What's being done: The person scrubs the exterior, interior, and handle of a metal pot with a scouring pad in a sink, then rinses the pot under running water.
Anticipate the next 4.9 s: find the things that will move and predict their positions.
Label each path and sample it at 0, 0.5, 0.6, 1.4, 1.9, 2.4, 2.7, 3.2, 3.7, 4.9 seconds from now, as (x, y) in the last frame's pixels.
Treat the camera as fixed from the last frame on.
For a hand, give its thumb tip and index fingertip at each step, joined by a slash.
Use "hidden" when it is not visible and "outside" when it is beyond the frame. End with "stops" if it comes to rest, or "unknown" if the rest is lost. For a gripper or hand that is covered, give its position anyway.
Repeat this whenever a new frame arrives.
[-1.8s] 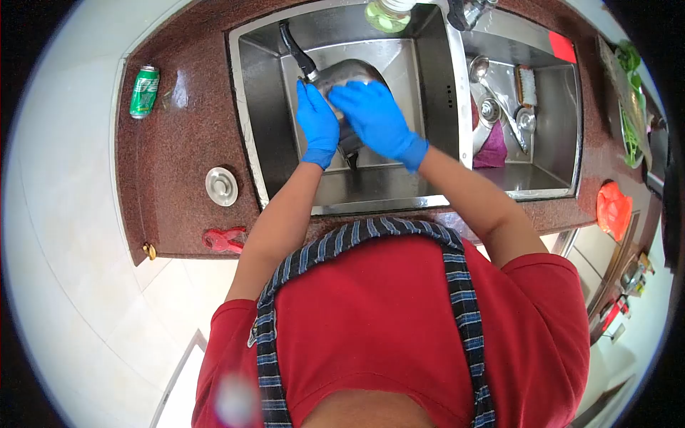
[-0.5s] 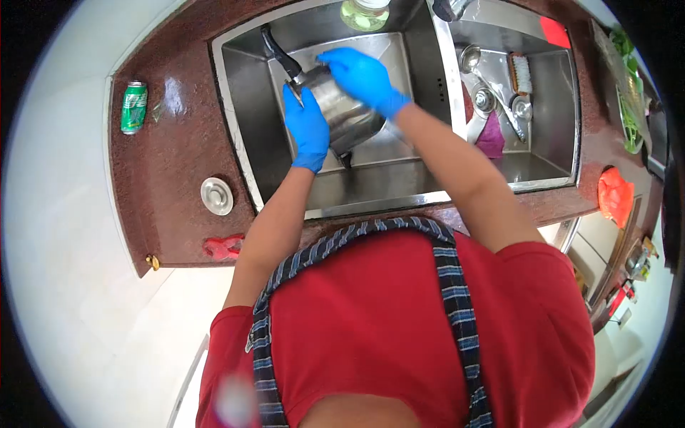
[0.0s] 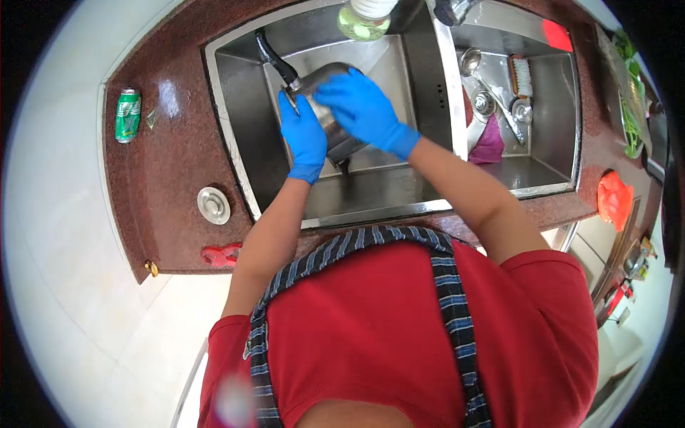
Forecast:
steel wool scouring pad: (334, 88) (382, 49) (407, 61) (477, 202) (440, 175) (372, 79) (383, 86) (373, 74) (331, 54) (333, 56)
right hand: (332, 108)/(319, 95) (383, 38)/(368, 28) (415, 49)/(404, 36) (496, 201)/(492, 182) (455, 170)/(457, 148) (370, 74)/(370, 69) (387, 79)/(385, 75) (376, 67)/(370, 67) (325, 46)/(329, 49) (329, 63)/(333, 58)

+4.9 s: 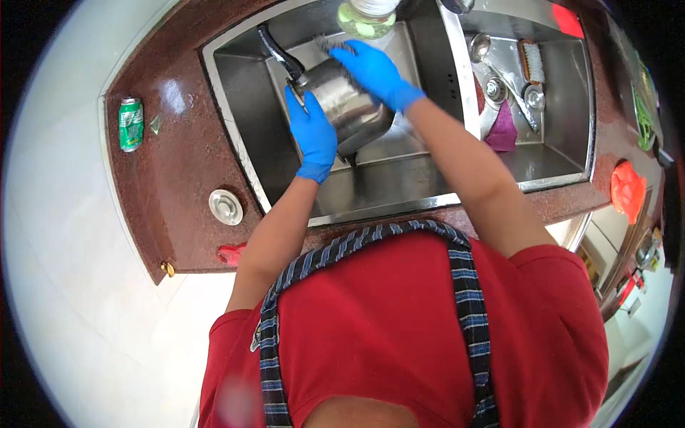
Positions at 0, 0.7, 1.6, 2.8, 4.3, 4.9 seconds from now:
steel pot with black handles: (347, 105) (344, 103) (343, 122) (360, 119) (362, 141) (362, 128)
steel wool scouring pad: (336, 49) (335, 51) (456, 122) (452, 114) (369, 94) (398, 93)
left hand: (309, 94)/(288, 85) (311, 94)/(291, 87) (283, 117)/(315, 103) (306, 100)/(339, 92) (311, 118)/(348, 105) (326, 97)/(371, 88)
right hand: (333, 57)/(337, 50) (336, 65)/(339, 56) (473, 110)/(444, 96) (469, 99)/(438, 85) (360, 99)/(367, 82) (396, 94)/(394, 80)

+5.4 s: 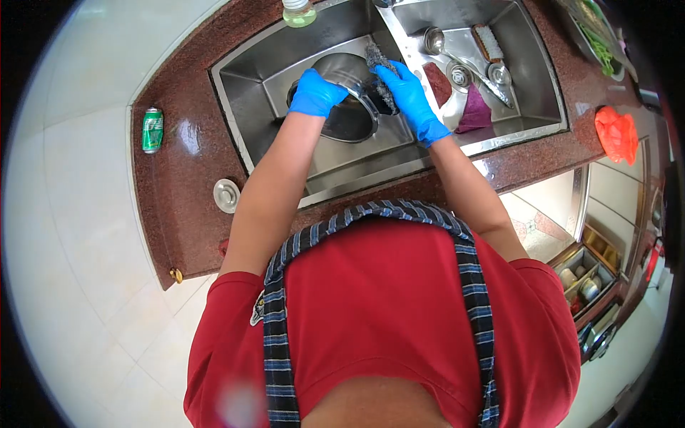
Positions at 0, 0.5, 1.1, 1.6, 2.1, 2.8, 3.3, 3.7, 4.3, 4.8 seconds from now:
steel pot with black handles: (338, 98) (340, 94) (330, 99) (326, 102) (326, 107) (325, 106) (326, 105) (325, 105) (335, 104) (333, 104)
steel wool scouring pad: (382, 77) (380, 99) (357, 74) (352, 73) (354, 75) (346, 71) (354, 74) hidden hidden hidden
left hand: (323, 64)/(343, 54) (309, 56)/(326, 51) (303, 74)/(303, 76) (293, 74)/(310, 78) (330, 77)/(330, 69) (326, 73)/(325, 71) (328, 74)/(325, 73) (342, 80)/(340, 66) (340, 76)/(336, 70) (339, 77)/(330, 74)
right hand: (381, 69)/(378, 66) (382, 104)/(382, 85) (352, 69)/(351, 60) (346, 73)/(345, 62) (357, 82)/(352, 66) (347, 73)/(347, 66) (353, 76)/(348, 73) (354, 84)/(347, 80) (350, 73)/(346, 69) (360, 77)/(354, 75)

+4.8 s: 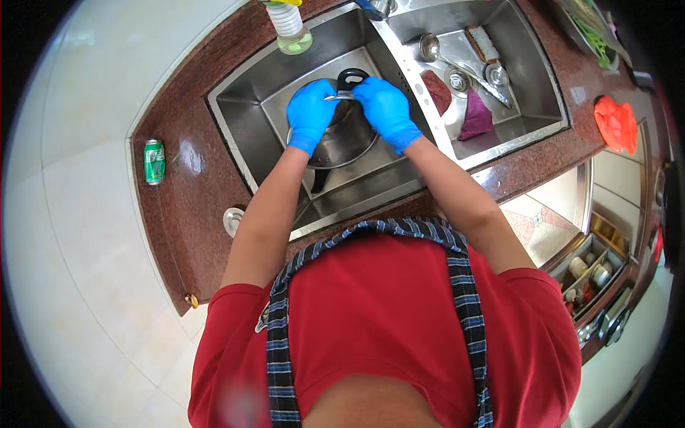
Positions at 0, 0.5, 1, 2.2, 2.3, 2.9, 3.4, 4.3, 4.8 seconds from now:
steel pot with black handles: (335, 125) (335, 125) (339, 128) (329, 123) (329, 122) (324, 121) (327, 120) (333, 122) (320, 113)
steel wool scouring pad: hidden hidden (386, 130) hidden hidden hidden hidden hidden (359, 116)
left hand: (338, 97)/(330, 95) (338, 96)/(326, 95) (328, 99)/(323, 98) (338, 102)/(336, 102) (339, 102)/(337, 102) (321, 116)/(323, 114) (312, 109)/(315, 107) (305, 106)/(306, 104) (291, 106)/(279, 99)
right hand: (360, 96)/(354, 94) (367, 96)/(361, 93) (384, 109)/(382, 105) (355, 102)/(350, 99) (355, 100)/(350, 96) (360, 97)/(354, 94) (359, 90)/(353, 86) (358, 89)/(353, 85) (354, 93)/(358, 79)

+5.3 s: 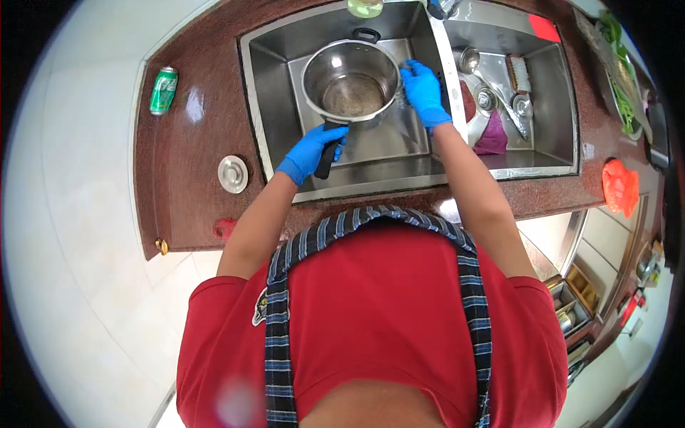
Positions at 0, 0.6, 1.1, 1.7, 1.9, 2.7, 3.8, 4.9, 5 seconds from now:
steel pot with black handles: (351, 82) (339, 106) (326, 113) (324, 109) (325, 107) (331, 105) (350, 98) (327, 104) (331, 103)
steel wool scouring pad: (404, 94) (383, 139) (381, 135) (386, 125) (387, 128) (388, 139) (383, 142) hidden hidden
left hand: (346, 131)/(346, 134) (344, 135)/(348, 135) (360, 132)/(352, 138) (356, 122)/(346, 129) (361, 122)/(349, 129) (353, 120)/(351, 127) (343, 106)/(366, 115) (386, 116)/(381, 118) (387, 122)/(383, 124)
right hand: (400, 70)/(404, 62) (367, 113)/(363, 102) (354, 116)/(350, 111) (366, 106)/(364, 104) (340, 104)/(338, 103) (370, 109)/(368, 103) (372, 109)/(371, 100) (352, 99)/(353, 97) (359, 102)/(358, 99)

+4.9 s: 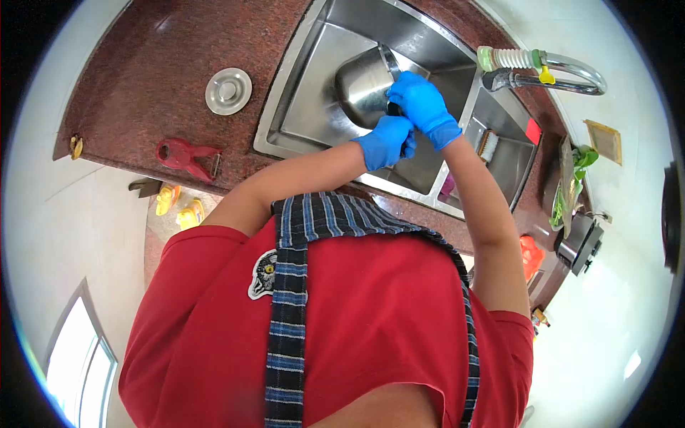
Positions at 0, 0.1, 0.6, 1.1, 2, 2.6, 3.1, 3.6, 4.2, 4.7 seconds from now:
left hand: (412, 128)/(410, 127) (409, 133)/(407, 132) (411, 137)/(405, 139) (414, 138)/(408, 139) (410, 127)/(404, 128) (412, 125)/(400, 126) (412, 112)/(404, 111) (415, 126)/(410, 127) (408, 138)/(399, 139) (409, 115)/(409, 119)
right hand: (395, 98)/(395, 96) (399, 104)/(398, 100) (398, 113)/(400, 112) (412, 120)/(410, 112) (401, 103)/(398, 93) (397, 102)/(389, 94) (397, 86)/(396, 79) (398, 97)/(394, 89) (400, 109)/(396, 100) (409, 114)/(405, 111)

